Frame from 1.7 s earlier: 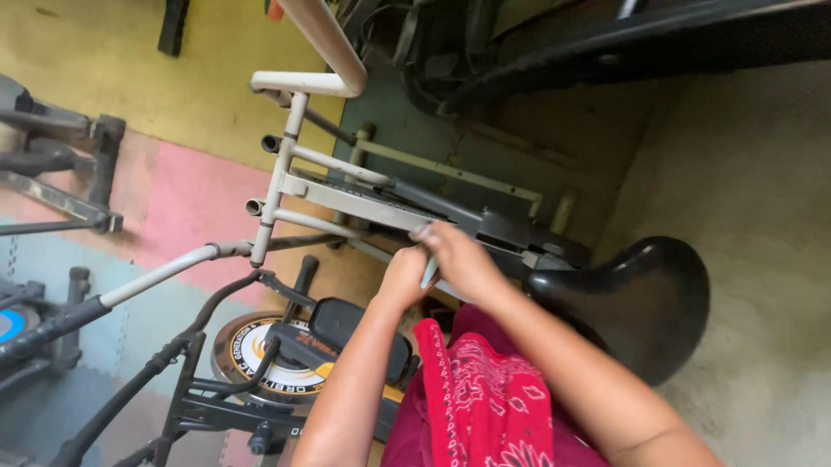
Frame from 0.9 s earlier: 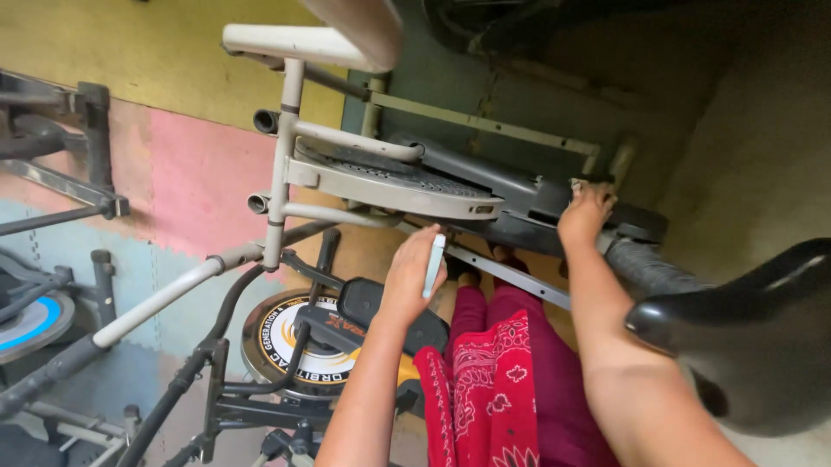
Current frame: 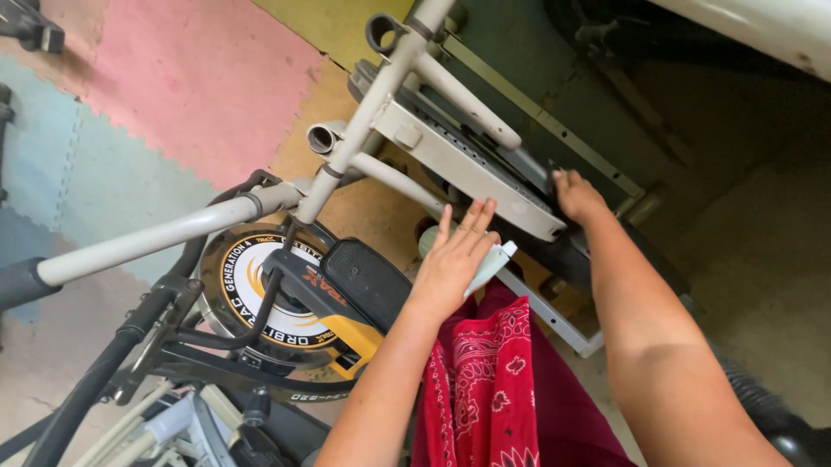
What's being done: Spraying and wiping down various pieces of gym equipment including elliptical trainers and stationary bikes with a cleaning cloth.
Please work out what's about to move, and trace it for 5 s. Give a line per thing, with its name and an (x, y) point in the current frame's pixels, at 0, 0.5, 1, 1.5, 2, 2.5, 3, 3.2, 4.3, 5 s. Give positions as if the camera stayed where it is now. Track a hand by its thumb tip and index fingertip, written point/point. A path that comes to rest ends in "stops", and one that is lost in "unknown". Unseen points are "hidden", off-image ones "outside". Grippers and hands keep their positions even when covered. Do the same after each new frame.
light green spray bottle: (478, 266) (484, 266) (453, 302) (435, 354) (478, 358) outside outside outside (709, 227) (700, 245)
dark patterned cleaning cloth: (556, 173) (530, 130) (495, 156) (530, 253) (495, 309) hidden hidden outside outside hidden
left hand: (476, 256)/(494, 235) (480, 259)/(497, 237) (462, 311)/(455, 272) (450, 353)/(434, 319) (498, 357)/(484, 331) outside outside/(810, 443) outside (756, 237)/outside (751, 237)/outside
right hand: (554, 171)/(568, 163) (526, 138)/(523, 135) (508, 161)/(509, 168) (503, 274)/(498, 249) (529, 311)/(495, 294) unknown

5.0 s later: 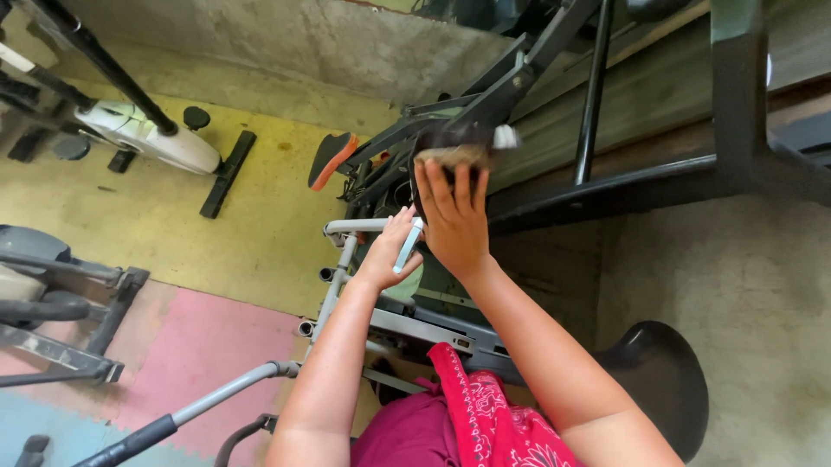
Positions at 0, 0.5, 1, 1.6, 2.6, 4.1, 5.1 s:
light green spray bottle: (406, 262) (405, 292) (362, 322) (331, 340) (320, 374) (514, 319) (734, 155)
dark patterned cleaning cloth: (457, 148) (440, 194) (428, 214) (361, 214) (321, 303) (542, 288) (785, 148)
left hand: (417, 256)/(418, 238) (416, 288)/(414, 267) (369, 321)/(363, 302) (336, 338)/(331, 320) (327, 368)/(320, 349) (524, 322)/(522, 305) (771, 139)/(792, 121)
right hand: (418, 210)/(420, 168) (422, 250)/(429, 213) (399, 229)/(389, 211) (342, 236)/(320, 219) (336, 328)/(317, 316) (559, 294)/(541, 282) (791, 159)/(817, 128)

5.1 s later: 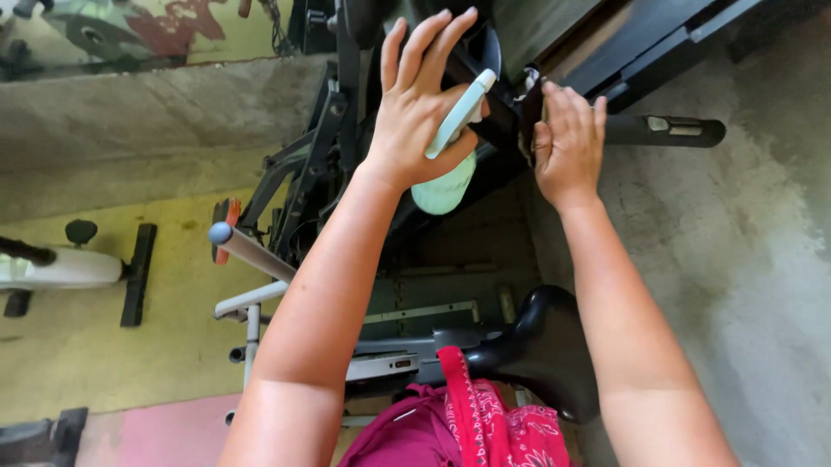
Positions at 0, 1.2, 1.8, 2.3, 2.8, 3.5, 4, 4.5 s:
light green spray bottle: (449, 153) (454, 158) (457, 157) (459, 157) (532, 186) (552, 200) stops
dark patterned cleaning cloth: (531, 114) (574, 102) (612, 112) (641, 119) (640, 110) (655, 123) (709, 111) (653, 116)

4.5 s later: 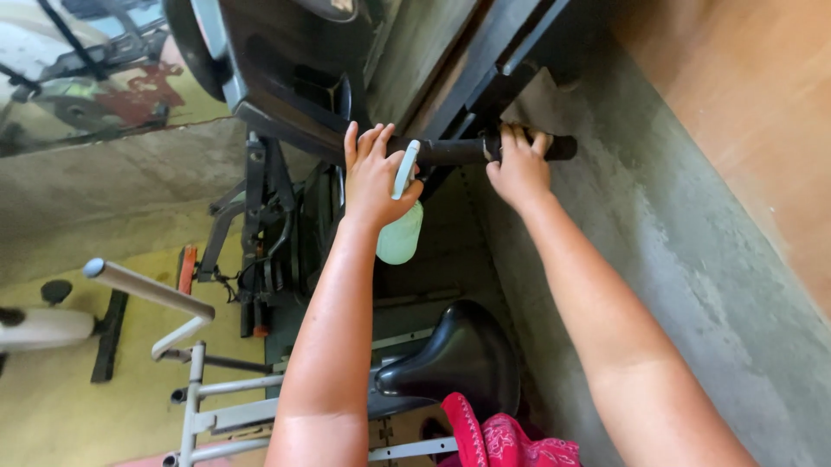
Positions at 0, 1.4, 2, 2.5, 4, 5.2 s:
light green spray bottle: (401, 214) (427, 200) (420, 199) (421, 205) (449, 207) (450, 206)
dark patterned cleaning cloth: (504, 140) outside (444, 68) outside (520, 116) outside
left hand: (414, 183)/(408, 173) (440, 179)/(432, 136) (432, 181)/(418, 130) (435, 182)/(421, 130) (467, 180)/(453, 132) (467, 181)/(451, 132)
right hand: (494, 163)/(504, 119) outside (442, 106)/(447, 108) (533, 33)/outside (533, 148)/(521, 120) outside

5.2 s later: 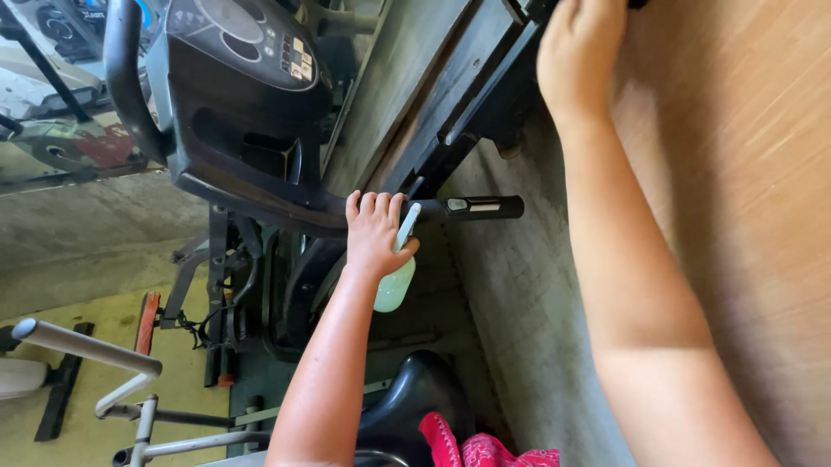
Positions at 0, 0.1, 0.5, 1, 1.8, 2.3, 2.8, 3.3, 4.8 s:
light green spray bottle: (397, 266) (397, 267) (396, 266) (397, 265) (398, 268) (379, 282) (302, 302) (331, 270) (336, 281)
dark patterned cleaning cloth: (610, 22) outside (471, 115) (564, 18) (467, 142) (434, 196) (297, 168) (340, 192) (279, 154)
left hand: (414, 242)/(397, 195) (414, 243)/(397, 195) (414, 243)/(396, 196) (413, 245)/(395, 194) (415, 246)/(396, 195) (387, 267)/(381, 232) (298, 283)/(290, 255) (334, 247)/(315, 214) (345, 257)/(325, 230)
right hand: (565, 9)/outside (548, 17)/outside (474, 136)/(460, 108) (485, 31)/(498, 15) (452, 190)/(441, 157) (450, 205)/(440, 166) (281, 215)/(252, 176) (354, 207)/(334, 197) (284, 168)/(274, 154)

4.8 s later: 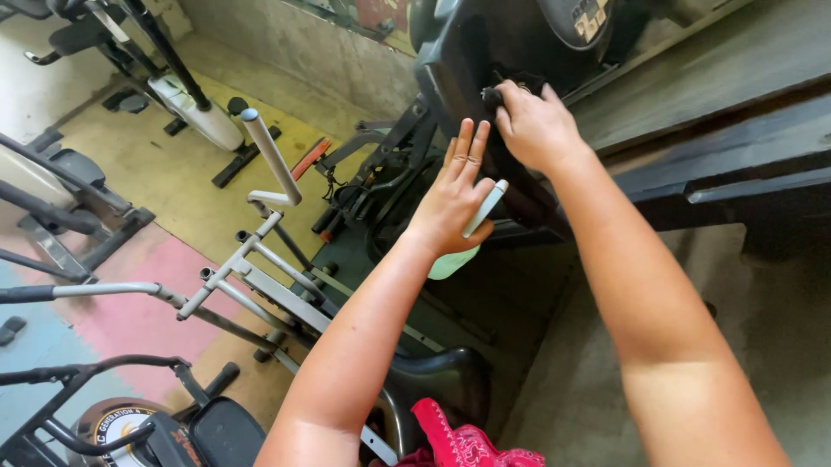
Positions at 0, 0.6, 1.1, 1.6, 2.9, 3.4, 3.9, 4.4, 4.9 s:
light green spray bottle: (465, 239) (455, 238) (450, 240) (441, 305) (310, 444) (277, 460) outside outside outside
dark patterned cleaning cloth: (504, 93) (509, 111) (601, 227) (676, 285) (380, 381) (353, 359) (205, 439) outside outside
left hand: (488, 225)/(492, 190) (480, 224)/(484, 190) (477, 221)/(479, 194) (450, 297)/(462, 270) (317, 428)/(313, 398) (292, 453)/(292, 417) outside/(212, 460) outside outside
right hand: (499, 109)/(500, 90) (516, 92)/(507, 91) (589, 267)/(595, 233) (627, 286)/(638, 269) (369, 432)/(359, 404) (348, 369)/(345, 351) (211, 432)/(205, 430) outside outside

